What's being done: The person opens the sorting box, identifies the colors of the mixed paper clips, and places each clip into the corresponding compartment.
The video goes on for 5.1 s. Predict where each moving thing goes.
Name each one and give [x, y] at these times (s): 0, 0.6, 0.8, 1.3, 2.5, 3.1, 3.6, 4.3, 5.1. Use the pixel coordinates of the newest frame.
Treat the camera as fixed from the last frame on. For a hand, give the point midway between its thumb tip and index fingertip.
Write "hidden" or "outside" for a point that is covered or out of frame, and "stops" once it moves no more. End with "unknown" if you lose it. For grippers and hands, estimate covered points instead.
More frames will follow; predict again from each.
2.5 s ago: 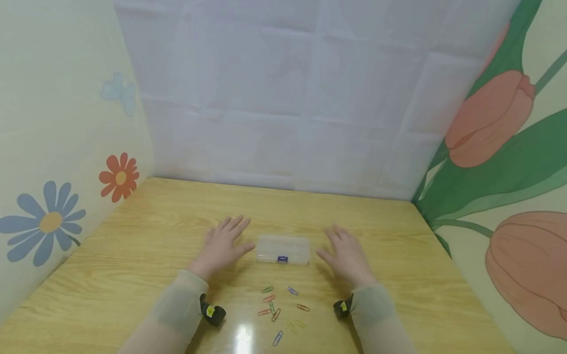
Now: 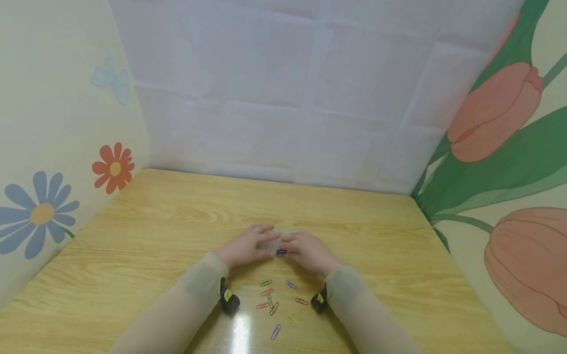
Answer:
left hand: [268, 244] [267, 242] [268, 243] [267, 243] [268, 244] [268, 243] [266, 244] [263, 242] [253, 237]
right hand: [272, 251] [271, 249] [272, 251] [273, 253] [271, 254] [271, 262] [271, 255] [277, 247] [285, 241]

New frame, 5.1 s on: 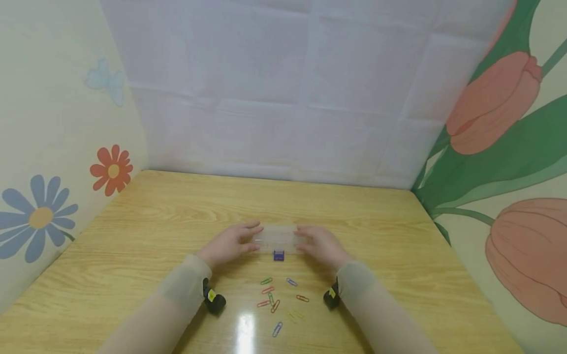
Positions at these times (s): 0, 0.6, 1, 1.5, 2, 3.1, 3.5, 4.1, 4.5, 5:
right hand: [285, 239] [286, 238] [288, 231] [292, 222] [294, 218] [293, 209] [293, 208] [292, 215] [292, 220] [292, 222]

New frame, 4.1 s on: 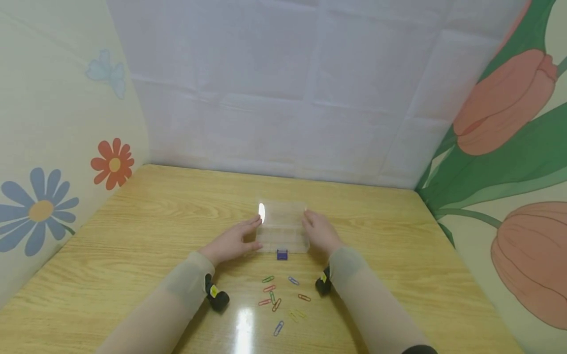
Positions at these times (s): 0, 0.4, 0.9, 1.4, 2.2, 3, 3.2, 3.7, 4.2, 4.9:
right hand: [294, 214] [294, 218] [294, 220] [297, 220] [283, 268] [283, 281] stops

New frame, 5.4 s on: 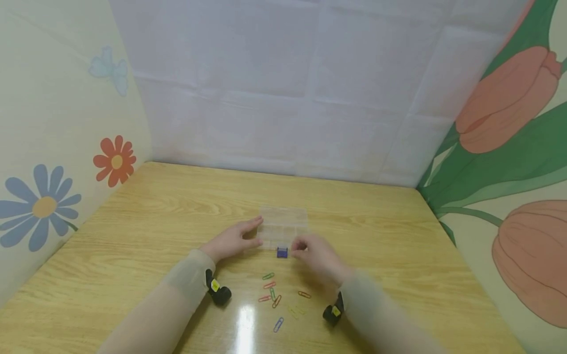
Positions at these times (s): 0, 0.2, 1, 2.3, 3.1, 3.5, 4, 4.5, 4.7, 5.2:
blue paper clip: [291, 252] [285, 235] [265, 227] stops
right hand: [281, 254] [277, 237] [259, 228] [259, 228] [277, 265] [290, 280] [294, 294] stops

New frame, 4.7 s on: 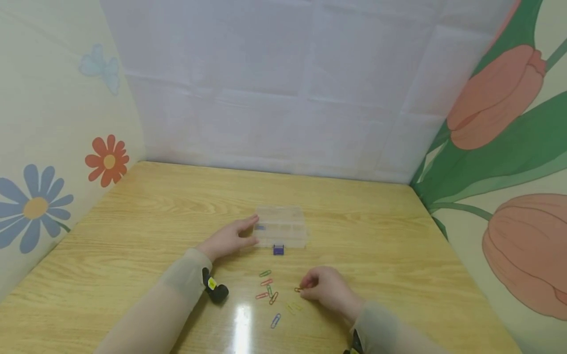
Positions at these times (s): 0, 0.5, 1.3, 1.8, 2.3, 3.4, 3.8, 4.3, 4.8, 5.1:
red paper clip: [299, 290] [298, 291] [299, 275] [293, 244] [283, 224] [269, 225] [271, 227] stops
right hand: [290, 293] [291, 294] [290, 275] [285, 244] [275, 226] [262, 225] [263, 224] [265, 225] [264, 243] [264, 254]

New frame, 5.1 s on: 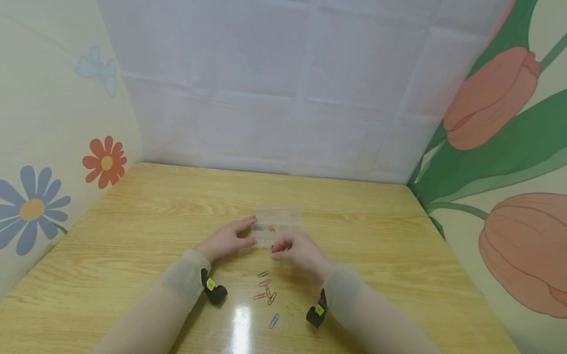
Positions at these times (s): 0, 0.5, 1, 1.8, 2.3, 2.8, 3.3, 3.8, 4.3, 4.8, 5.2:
blue paper clip: [274, 321] [274, 321] [274, 321] [273, 322] [272, 323] [272, 323] [274, 307] [276, 245] [265, 224] [260, 224] [259, 225]
right hand: [262, 254] [267, 275] [269, 302] [261, 324] [264, 326] [264, 325] [265, 304] [269, 243] [258, 224] [252, 225] [251, 224]

